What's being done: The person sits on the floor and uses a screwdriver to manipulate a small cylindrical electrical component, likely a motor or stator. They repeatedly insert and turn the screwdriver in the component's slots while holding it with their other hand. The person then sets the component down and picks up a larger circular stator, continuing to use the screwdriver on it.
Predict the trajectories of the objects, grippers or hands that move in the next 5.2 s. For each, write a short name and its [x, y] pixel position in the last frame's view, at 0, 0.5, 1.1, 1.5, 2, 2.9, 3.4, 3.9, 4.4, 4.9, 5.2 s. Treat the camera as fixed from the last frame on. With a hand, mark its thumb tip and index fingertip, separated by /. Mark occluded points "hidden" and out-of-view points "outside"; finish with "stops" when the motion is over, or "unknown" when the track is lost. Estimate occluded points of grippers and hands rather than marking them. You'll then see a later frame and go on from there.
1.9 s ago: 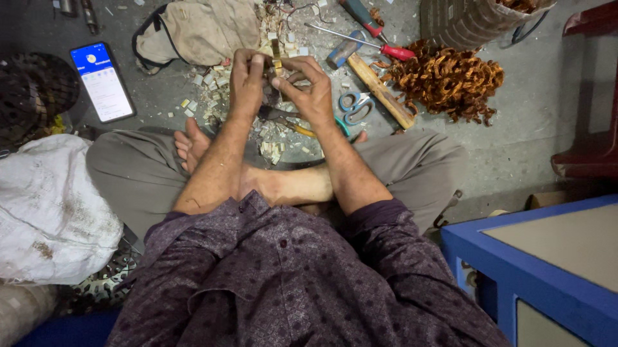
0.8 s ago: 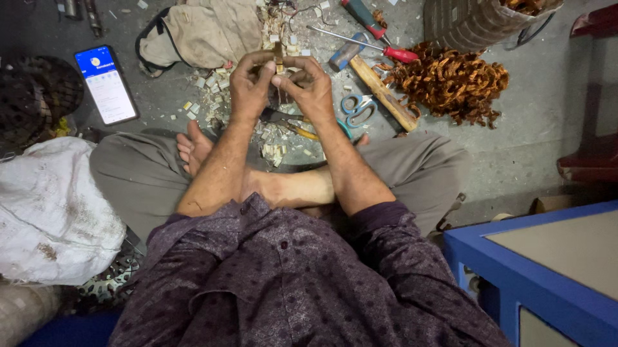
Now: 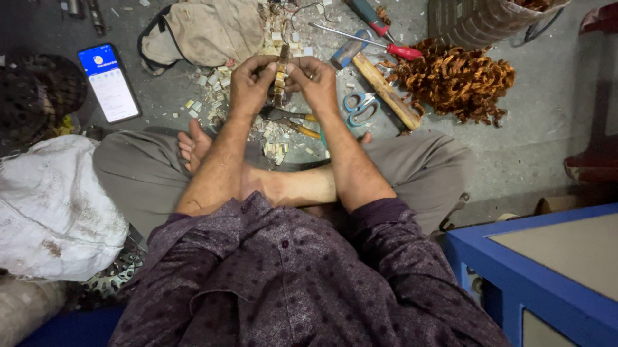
left hand: [275, 67]/[275, 59] [267, 61]/[267, 62] [275, 63]/[277, 54] [265, 55]/[265, 56] [275, 69]/[276, 54] [265, 59]/[264, 55] [265, 61]/[264, 54] [269, 62]/[273, 58] [257, 52]/[256, 50] [271, 67]/[272, 62] [261, 55]/[262, 53]
right hand: [289, 66]/[287, 63] [284, 81]/[280, 69] [290, 68]/[291, 63] [288, 71]/[288, 62] [297, 66]/[302, 55] [285, 78]/[283, 66] [278, 84]/[277, 66] [285, 72]/[286, 64] [283, 73]/[285, 67] [287, 76]/[285, 68] [290, 75]/[290, 65]

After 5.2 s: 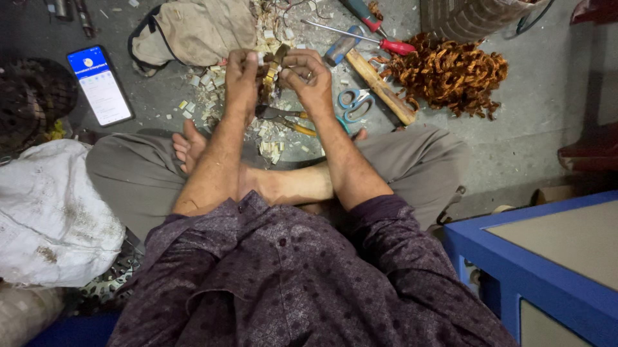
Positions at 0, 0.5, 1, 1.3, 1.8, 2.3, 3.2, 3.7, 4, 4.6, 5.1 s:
left hand: [254, 53]/[255, 52] [270, 66]/[270, 58] [257, 58]/[255, 61] [249, 53]/[250, 53] [258, 53]/[261, 53] [267, 65]/[270, 56] [268, 63]/[271, 52] [266, 62]/[267, 57] [267, 60]/[267, 61] [264, 67]/[267, 53] [263, 67]/[265, 58]
right hand: [283, 73]/[284, 63] [282, 71]/[280, 66] [276, 71]/[278, 62] [283, 65]/[284, 62] [277, 79]/[275, 60] [280, 66]/[280, 67] [279, 67]/[282, 62] [280, 78]/[279, 65] [273, 85]/[283, 66] [279, 72]/[281, 67] [277, 81]/[275, 71]

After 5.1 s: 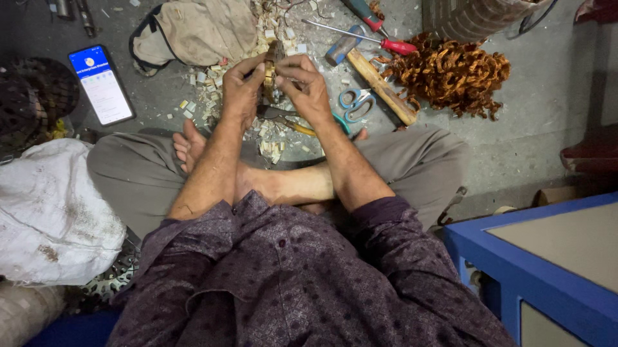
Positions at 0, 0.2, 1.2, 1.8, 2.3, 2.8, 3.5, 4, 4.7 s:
left hand: [264, 67]/[266, 58] [265, 66]/[266, 62] [267, 62]/[266, 61] [266, 68]/[270, 59] [252, 54]/[250, 55] [266, 63]/[266, 54] [262, 56]/[261, 56] [245, 62]/[248, 56] [270, 70]/[270, 67]
right hand: [278, 81]/[276, 71] [281, 79]/[279, 69] [282, 74]/[279, 65] [281, 69]/[283, 68] [276, 82]/[275, 64] [277, 79]/[278, 63] [269, 94]/[279, 52] [276, 78]/[278, 66] [290, 79]/[283, 66]

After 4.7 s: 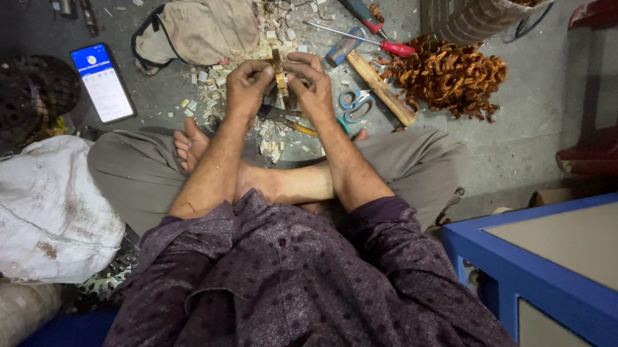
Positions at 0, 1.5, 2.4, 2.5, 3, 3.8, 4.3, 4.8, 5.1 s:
left hand: [271, 71]/[270, 68] [274, 72]/[276, 62] [274, 71]/[275, 59] [274, 70]/[274, 60] [269, 68]/[268, 64] [266, 67]/[266, 52] [267, 67]/[270, 60] [271, 65]/[273, 61] [252, 54]/[251, 57]
right hand: [291, 79]/[284, 67] [289, 67]/[289, 65] [286, 70]/[288, 63] [288, 69]/[289, 65] [288, 73]/[288, 67] [277, 80]/[284, 62] [290, 64]/[288, 60] [286, 69]/[287, 67] [279, 75]/[281, 65]

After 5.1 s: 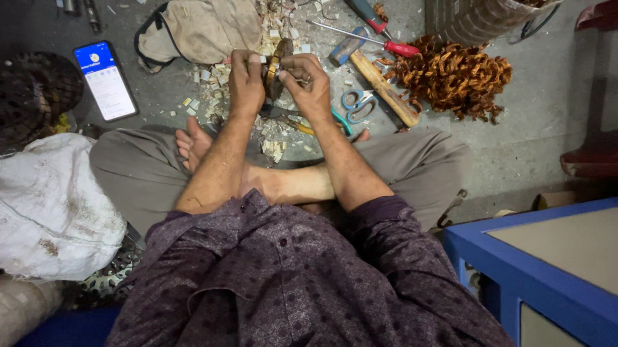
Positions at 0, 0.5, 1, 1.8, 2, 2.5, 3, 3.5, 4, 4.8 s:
yellowish slotted stator disc: [276, 68] [276, 68] [279, 65] [272, 61] [266, 62] [269, 76] [278, 86] [283, 86] [272, 70] hidden
left hand: [255, 53]/[254, 56] [270, 62]/[271, 57] [256, 58]/[260, 57] [243, 48]/[245, 50] [258, 54]/[249, 41] [249, 55]/[252, 51] [263, 62]/[265, 59] [269, 60]/[268, 59] [240, 53]/[250, 51] [267, 49]/[277, 39]
right hand: [282, 74]/[284, 64] [285, 74]/[283, 64] [285, 71]/[287, 67] [268, 85]/[280, 59] [270, 83]/[279, 55] [290, 71]/[289, 61] [295, 88]/[296, 75] [295, 96]/[298, 80] [292, 108]/[312, 67] unknown

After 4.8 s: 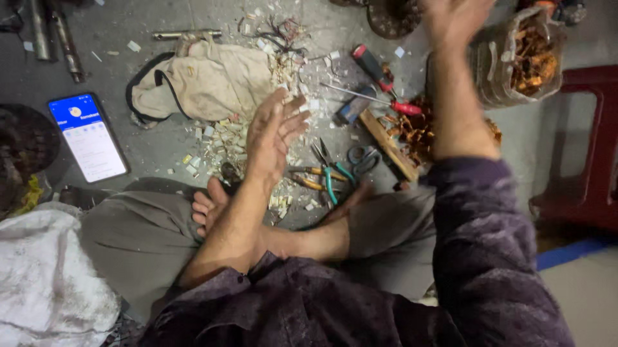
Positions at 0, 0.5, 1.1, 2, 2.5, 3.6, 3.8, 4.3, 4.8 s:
dark brown slotted stator disc: hidden hidden hidden [267, 120] [271, 115] [267, 109] [272, 110] [276, 113] [287, 118]
left hand: [277, 108]/[283, 90] [295, 113]/[300, 94] [54, 156]/outside [258, 117]/[255, 99] [263, 112]/[265, 96] [256, 112]/[249, 100] [264, 114]/[259, 102] [271, 119]/[265, 106] [272, 132]/[276, 129]

